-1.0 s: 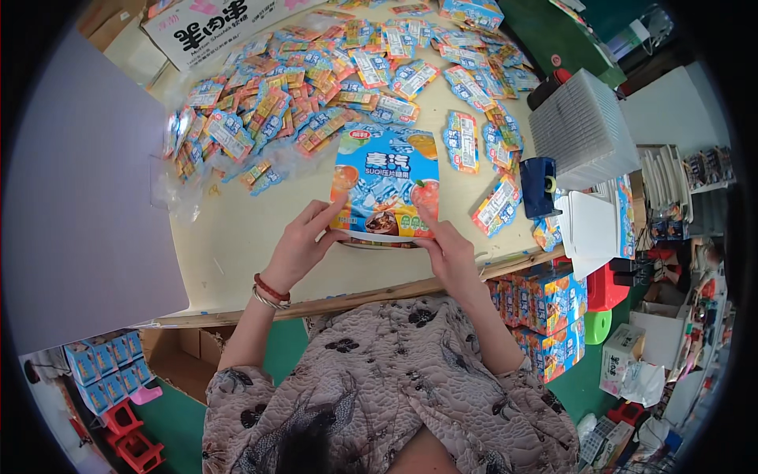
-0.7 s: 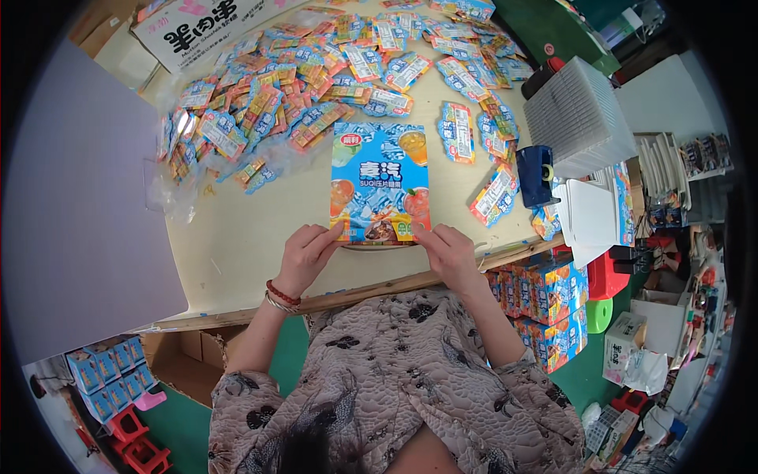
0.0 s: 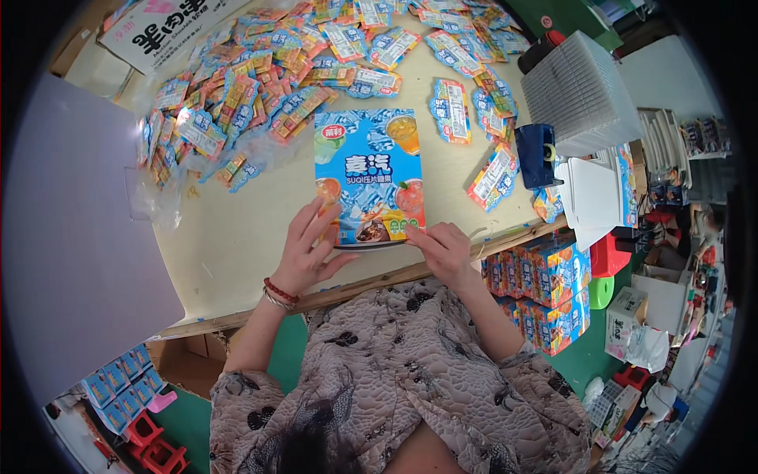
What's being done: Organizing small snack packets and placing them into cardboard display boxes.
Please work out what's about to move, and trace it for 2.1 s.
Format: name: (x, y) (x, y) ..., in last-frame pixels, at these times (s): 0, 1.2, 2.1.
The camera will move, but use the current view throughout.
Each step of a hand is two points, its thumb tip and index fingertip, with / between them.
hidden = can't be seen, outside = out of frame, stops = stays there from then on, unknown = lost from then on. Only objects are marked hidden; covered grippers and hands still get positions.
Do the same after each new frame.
left hand: (349, 248)/(344, 221) (342, 256)/(355, 234) (339, 239)/(302, 202)
right hand: (413, 245)/(408, 228) (395, 251)/(382, 241) (422, 219)/(429, 214)

